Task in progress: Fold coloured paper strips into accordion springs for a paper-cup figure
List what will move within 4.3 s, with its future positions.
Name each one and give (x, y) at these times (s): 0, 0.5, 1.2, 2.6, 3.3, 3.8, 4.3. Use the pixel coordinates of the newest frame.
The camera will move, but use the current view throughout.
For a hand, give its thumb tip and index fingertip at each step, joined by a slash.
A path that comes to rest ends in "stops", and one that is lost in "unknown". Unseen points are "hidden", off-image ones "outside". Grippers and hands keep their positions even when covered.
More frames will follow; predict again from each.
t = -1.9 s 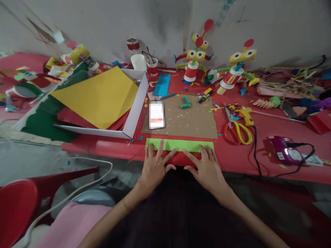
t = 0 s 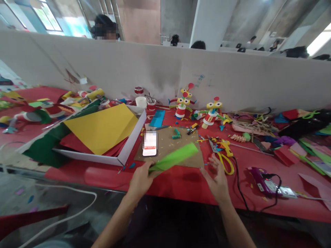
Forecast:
light green paper strip: (173, 158) (165, 165) (172, 155) (162, 121) (156, 121) stops
red and yellow handled scissors: (220, 156) (220, 156) (220, 156) (208, 152) (183, 150) (181, 150) hidden
left hand: (159, 171)/(159, 167) (171, 155)/(168, 153) (178, 161)/(177, 158) (165, 123)/(161, 118) (159, 122)/(152, 117) (163, 125)/(158, 120) (163, 125)/(158, 120)
right hand: (200, 167)/(206, 156) (175, 181)/(177, 186) (187, 176)/(186, 184) (209, 156)/(204, 155) (185, 148)/(177, 149) (181, 150)/(175, 149) unknown

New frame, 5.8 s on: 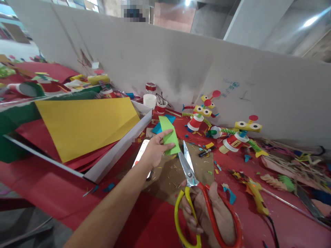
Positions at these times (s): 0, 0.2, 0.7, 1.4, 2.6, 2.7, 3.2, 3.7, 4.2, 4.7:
light green paper strip: (170, 134) (173, 136) (180, 142) (175, 141) (178, 140) (178, 139) (177, 148) (178, 145) (181, 151) (180, 157)
red and yellow handled scissors: (196, 190) (197, 189) (200, 186) (198, 186) (202, 188) (203, 188) (198, 189) stops
left hand: (176, 144)/(173, 130) (180, 148)/(177, 132) (186, 153)/(181, 134) (180, 146)/(177, 130) (182, 151)/(178, 128) (182, 151)/(178, 128) (181, 145)/(177, 128) (183, 148)/(178, 127) (181, 145)/(181, 133) (186, 150)/(183, 133)
right hand: (213, 182)/(185, 188) (213, 181)/(185, 187) (215, 178)/(189, 182) (213, 180)/(186, 182) (203, 185)/(189, 180) (202, 187)/(190, 178) (214, 187)/(186, 184) (219, 186)/(187, 180) unknown

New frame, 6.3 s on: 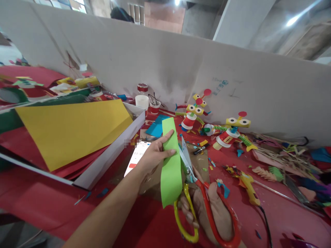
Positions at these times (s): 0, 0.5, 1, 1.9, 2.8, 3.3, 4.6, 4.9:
light green paper strip: (172, 161) (173, 161) (162, 158) (180, 160) (162, 133) (153, 135) (166, 140) (172, 145)
red and yellow handled scissors: hidden hidden hidden (208, 181) (205, 178) (187, 193) (194, 190) (194, 188)
left hand: (178, 151)/(173, 130) (179, 153)/(174, 131) (167, 139)/(161, 125) (170, 142)/(169, 139) (167, 142)/(164, 136) (165, 140)/(161, 131) (171, 152)/(169, 128) (174, 154)/(175, 133)

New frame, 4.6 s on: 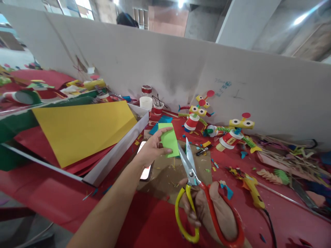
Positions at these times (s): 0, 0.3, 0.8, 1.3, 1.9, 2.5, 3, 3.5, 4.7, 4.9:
light green paper strip: (169, 140) (175, 145) (176, 155) (178, 154) (181, 157) (178, 145) (170, 148) (164, 133) (187, 170) (185, 168)
red and yellow handled scissors: (197, 189) (197, 188) (192, 190) (196, 188) (199, 188) (204, 184) (200, 185) (218, 172) (238, 196) (238, 196)
left hand: (174, 152)/(173, 129) (177, 154)/(178, 133) (178, 151)/(175, 130) (182, 157)/(179, 131) (186, 161)/(182, 133) (174, 141)/(175, 130) (174, 145)/(166, 126) (166, 135)/(161, 127) (193, 162)/(191, 151) (185, 153)/(185, 148)
right hand: (212, 181)/(184, 185) (213, 181)/(185, 185) (208, 183)/(182, 186) (212, 182)/(185, 201) (214, 182)/(187, 193) (204, 181)/(188, 176) (202, 181)/(187, 177) (216, 179)/(218, 173) (187, 193)/(186, 175) (197, 197)/(194, 178)

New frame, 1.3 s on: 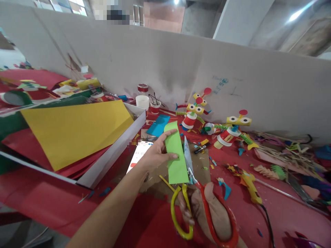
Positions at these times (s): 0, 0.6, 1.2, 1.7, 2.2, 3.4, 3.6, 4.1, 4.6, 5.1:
light green paper strip: (176, 154) (179, 157) (175, 144) (167, 147) (159, 132) (186, 169) (183, 167) (208, 147) (195, 145) (184, 143)
light green paper strip: hidden hidden hidden hidden hidden hidden hidden (183, 148) (172, 150) (160, 141)
red and yellow handled scissors: (194, 187) (197, 187) (202, 183) (197, 184) (215, 170) (233, 195) stops
left hand: (179, 156)/(176, 130) (183, 160)/(179, 132) (171, 140)/(172, 130) (171, 145)/(163, 125) (163, 135)/(158, 127) (190, 161)/(189, 150) (183, 152)/(183, 147) (179, 148)/(176, 154) (189, 160)/(181, 167) (173, 143)/(168, 143)
right hand: (209, 181)/(183, 201) (212, 181)/(185, 193) (201, 180)/(186, 176) (200, 180)/(185, 176) (214, 177)/(217, 171) (185, 192)/(184, 174) (195, 196)/(193, 177) (238, 167)/(237, 169) unknown

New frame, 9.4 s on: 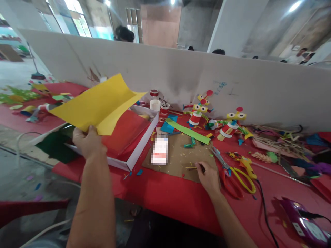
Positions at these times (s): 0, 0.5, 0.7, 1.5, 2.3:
large yellow paper sheet: (99, 105) (120, 126) (116, 125) (111, 125) (114, 128)
stack of red paper sheets: (124, 135) (124, 135) (124, 135) (118, 133) (130, 131)
left hand: (93, 126)/(90, 122) (135, 148)/(141, 145) (130, 148)/(136, 144) (121, 148)/(123, 148) (129, 150)/(133, 150)

